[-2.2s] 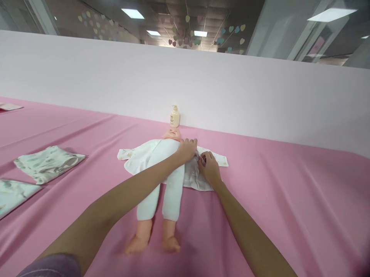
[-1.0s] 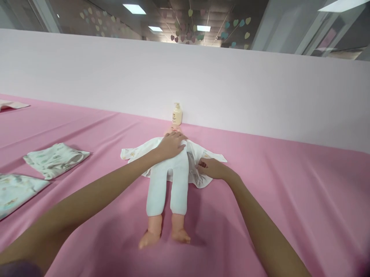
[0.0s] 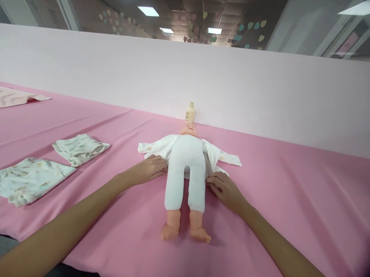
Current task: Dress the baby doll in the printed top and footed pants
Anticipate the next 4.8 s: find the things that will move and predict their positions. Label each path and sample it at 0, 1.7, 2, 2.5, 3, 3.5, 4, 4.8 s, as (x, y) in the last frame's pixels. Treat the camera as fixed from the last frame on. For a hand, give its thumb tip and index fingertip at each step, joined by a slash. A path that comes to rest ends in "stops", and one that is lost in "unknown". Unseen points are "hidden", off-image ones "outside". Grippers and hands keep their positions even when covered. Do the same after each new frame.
left hand: (167, 171)/(166, 174) (153, 142)/(151, 139) (150, 142)/(150, 138) (142, 143)/(144, 137) (166, 169)/(167, 167) (172, 172)/(170, 175) unknown

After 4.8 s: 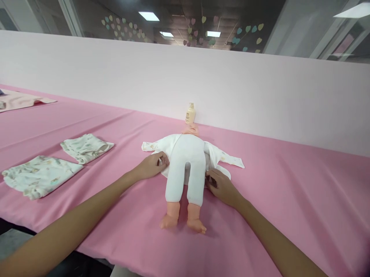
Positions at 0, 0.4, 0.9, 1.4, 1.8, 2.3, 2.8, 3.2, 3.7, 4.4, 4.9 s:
left hand: (166, 165)/(165, 164) (155, 161)/(142, 167) (152, 157)/(146, 160) (148, 155)/(144, 152) (177, 132)/(173, 135) (181, 131)/(177, 136) (176, 131)/(173, 135) (176, 128)/(175, 132) (168, 132)/(170, 134) (149, 145)/(152, 145) unknown
right hand: (207, 179)/(207, 181) (218, 169)/(220, 171) (224, 172)/(234, 178) (235, 181)/(244, 174) (215, 142)/(217, 147) (212, 142)/(211, 146) (216, 136)/(216, 141) (215, 139)/(214, 139) (222, 145)/(218, 142) (239, 163)/(235, 157) (238, 162)/(236, 158)

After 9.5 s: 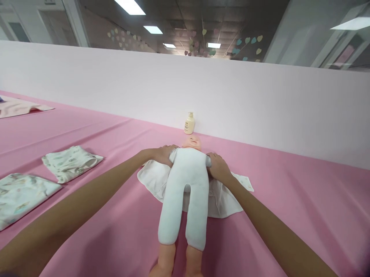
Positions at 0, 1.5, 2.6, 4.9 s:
baby doll: (188, 175) (194, 180) stops
white long-sleeved baby top: (191, 177) (196, 175) (196, 181) (154, 198)
printed baby pants: (22, 196) (22, 196) (22, 196) (15, 190)
right hand: (208, 165)/(207, 157) (224, 156)/(225, 160) (247, 200)/(254, 204) unknown

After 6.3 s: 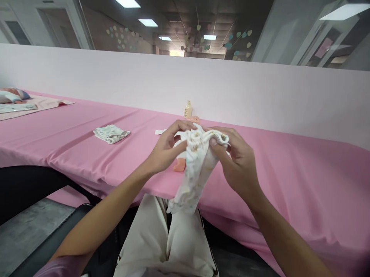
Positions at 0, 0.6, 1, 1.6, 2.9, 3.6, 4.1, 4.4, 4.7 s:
printed baby pants: (195, 163) (209, 117) (210, 127) (206, 140) (200, 137) (196, 136) (195, 135) (200, 130) (199, 130)
left hand: (195, 140)/(189, 137) (202, 89)/(195, 87) (203, 109)/(196, 104) (204, 120)/(198, 120) (199, 119)/(197, 115) (198, 114)/(197, 116) (195, 120)/(195, 120) (189, 129)/(192, 125) (191, 122)/(193, 120)
right hand: (213, 140)/(207, 133) (230, 89)/(232, 90) (246, 95)/(237, 107) (213, 128)/(212, 124) (209, 143)/(204, 140) (200, 134)/(194, 133) (199, 141)/(191, 136) (201, 123)/(195, 120) (212, 142)/(200, 140)

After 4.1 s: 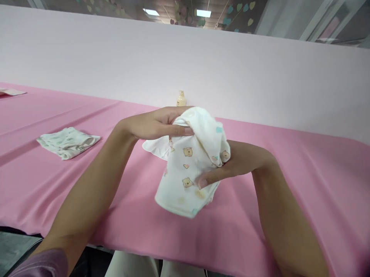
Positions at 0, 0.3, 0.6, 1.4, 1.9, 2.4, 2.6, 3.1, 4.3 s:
printed baby pants: (194, 156) (202, 148) (199, 147) (198, 176) (188, 216) (180, 208) (179, 209) (191, 196) (195, 203)
left hand: (193, 135)/(193, 131) (183, 154)/(187, 141) (186, 138)/(189, 130) (181, 165)/(169, 185) (173, 207)/(177, 189) (160, 195)/(164, 197) (162, 197)/(166, 195) (169, 172)/(168, 166) (186, 191)/(187, 184)
right hand: (202, 181)/(186, 165) (207, 144)/(194, 134) (236, 198)/(204, 179) (206, 195)/(194, 176) (174, 209)/(170, 194) (172, 198)/(180, 182) (170, 199)/(178, 173) (183, 178)/(181, 172) (201, 184)/(199, 180)

